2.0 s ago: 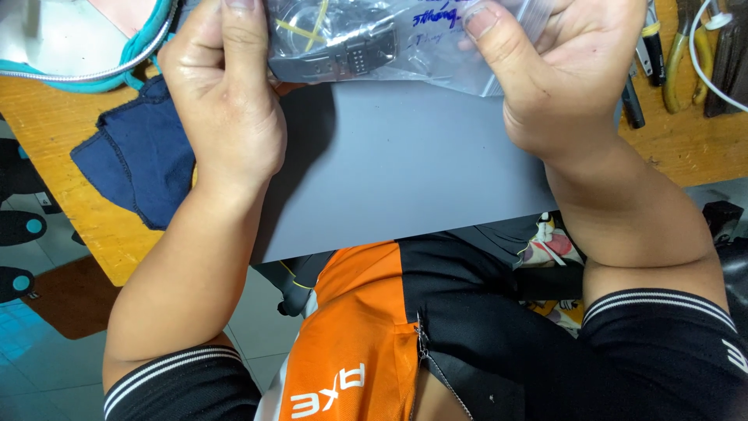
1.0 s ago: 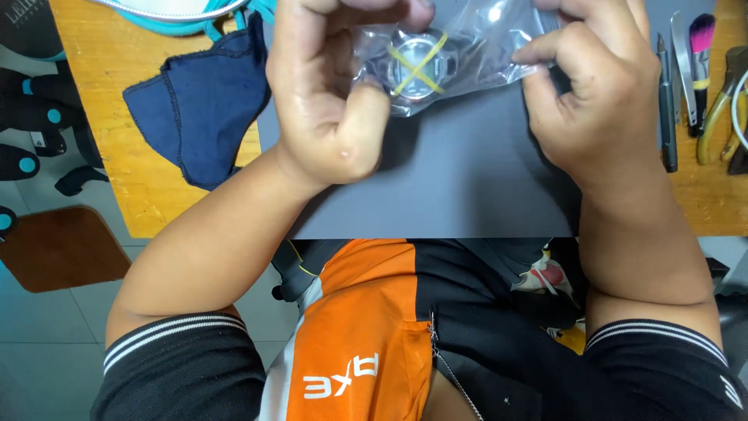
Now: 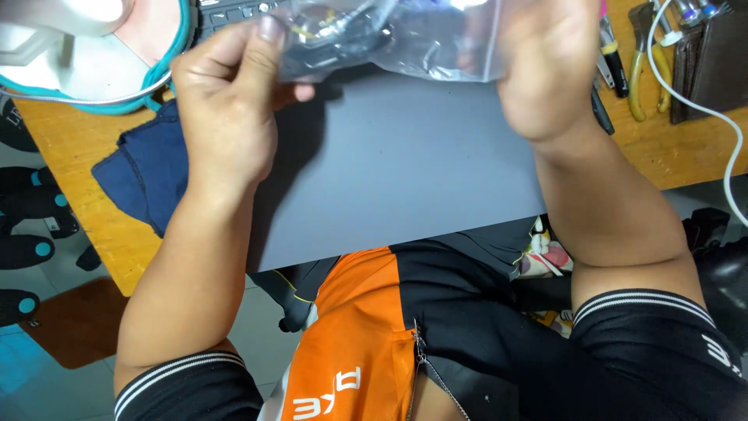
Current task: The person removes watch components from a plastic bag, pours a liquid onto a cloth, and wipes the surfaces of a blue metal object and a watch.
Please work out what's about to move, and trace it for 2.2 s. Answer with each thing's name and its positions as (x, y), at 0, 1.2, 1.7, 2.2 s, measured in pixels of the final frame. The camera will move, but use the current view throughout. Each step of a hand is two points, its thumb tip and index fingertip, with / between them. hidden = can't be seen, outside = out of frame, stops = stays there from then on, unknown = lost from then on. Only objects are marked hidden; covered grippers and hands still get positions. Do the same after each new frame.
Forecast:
clear plastic zip bag: (392, 37) (417, 165) (418, 135) (419, 104)
black wristwatch: (331, 33) (394, 150) (409, 124) (423, 99)
left hand: (279, 29)/(305, 26) (350, 64)/(291, 118) unknown

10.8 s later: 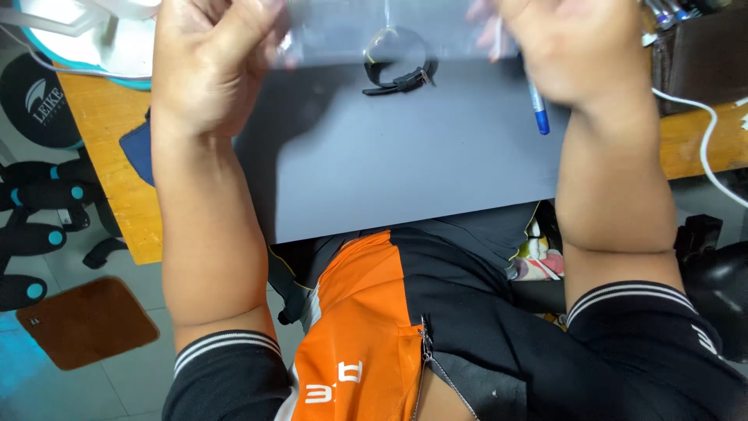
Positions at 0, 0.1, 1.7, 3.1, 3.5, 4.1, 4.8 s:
clear plastic zip bag: (392, 29) (387, 49) (387, 137) stops
navy blue cloth: (138, 152) (138, 152) (290, 150) (224, 199) (246, 192) (185, 175) (180, 174)
blue hexagonal metal block: hidden hidden (388, 151) (367, 152) stops
white plastic bottle: hidden hidden hidden hidden (557, 332) (244, 221) (234, 217)
small white bottle cap: hidden hidden hidden hidden (656, 357) (279, 220) hidden
left hand: outside/(259, 13) (281, 21)/(263, 53) (284, 175)/(287, 158) (219, 188)/(243, 149) (260, 204)/(260, 188) (295, 221)/(252, 166) (301, 217)/(258, 156)

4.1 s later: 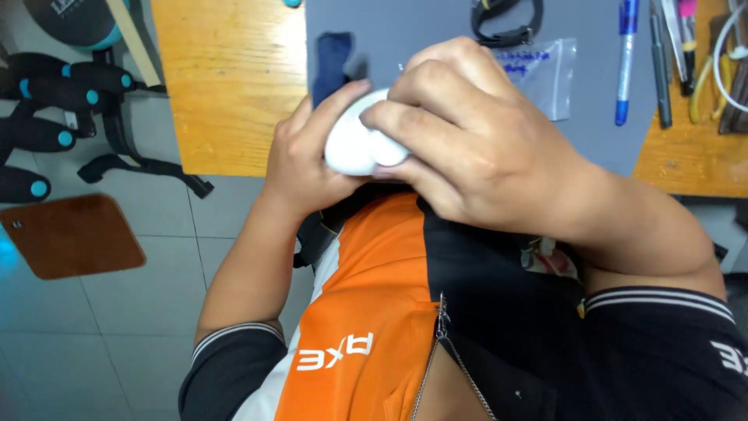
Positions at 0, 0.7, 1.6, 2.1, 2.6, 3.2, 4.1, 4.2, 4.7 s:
navy blue cloth: (332, 68) (339, 63) (335, 54) (315, 69) (267, 163) (486, 302) (396, 129) (398, 130) (403, 107)
white plastic bottle: (365, 134) (362, 127) (359, 120) (362, 119) (362, 119) (362, 119) (356, 121) (357, 121) (356, 176)
small white bottle cap: (389, 145) hidden (406, 131) (412, 68) outside stops
left hand: (384, 154)/(357, 86) (391, 152)/(371, 75) (382, 152)/(366, 69) (381, 181)/(345, 59) (284, 219)/(142, 116) (426, 276)/(450, 254) (385, 159)/(342, 78) (385, 159)/(344, 77) (379, 207)/(339, 114)
right hand: (367, 159)/(374, 105) (372, 153)/(350, 112) (379, 165)/(346, 96) unknown

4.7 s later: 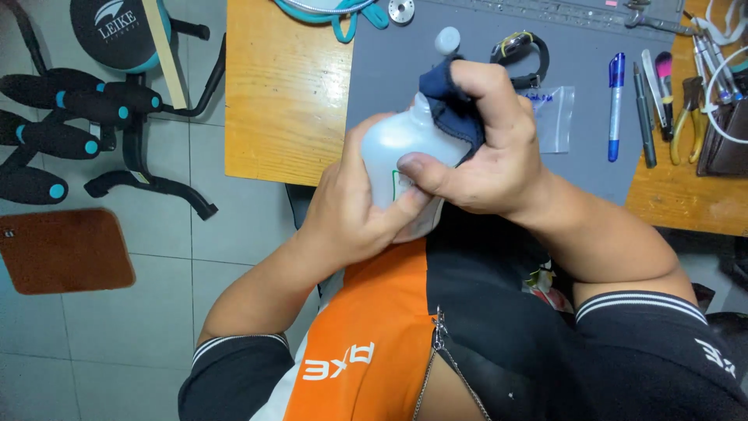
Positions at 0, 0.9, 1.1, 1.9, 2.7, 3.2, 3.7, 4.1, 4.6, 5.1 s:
navy blue cloth: (453, 108) (555, 154) (512, 133) (585, 107) (535, 110) (518, 135) (530, 103) (521, 116) (551, 118) (513, 111)
white plastic bottle: (407, 164) (501, 131) (454, 169) (377, 107) (368, 116) stops
left hand: (421, 194)/(390, 118) (361, 178)/(372, 125) (438, 254)/(426, 133) (397, 142)/(367, 72) (488, 204)/(484, 162) (487, 197)/(483, 160) stops
right hand: (403, 169)/(443, 89) (542, 71)/(521, 15) (468, 166)/(508, 91) (577, 85)/(575, 83) (519, 121)/(530, 108) (506, 148)/(518, 128) (499, 125)/(521, 94) (506, 136)/(523, 96) (551, 122)/(553, 106) (515, 101)/(515, 96)

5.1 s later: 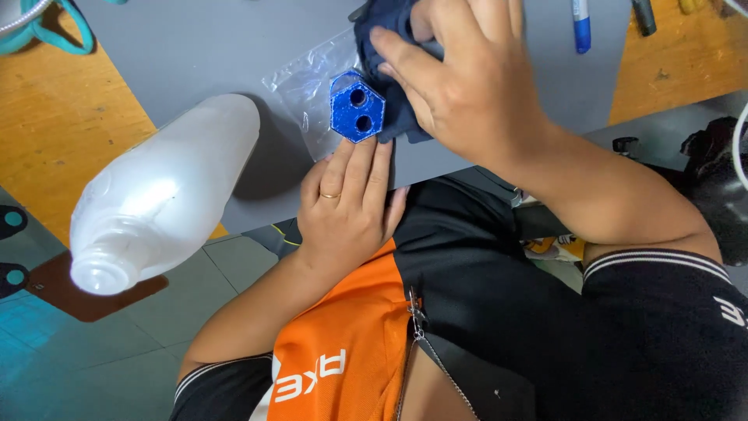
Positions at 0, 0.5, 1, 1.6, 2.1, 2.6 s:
navy blue cloth: (392, 64) (401, 62) (428, 70) (447, 69) (400, 80) hidden
right hand: (389, 45)/(384, 39) (407, 54)/(405, 27) (446, 34)/(446, 24) (460, 15)/(445, 6) (407, 45)/(387, 42) unknown

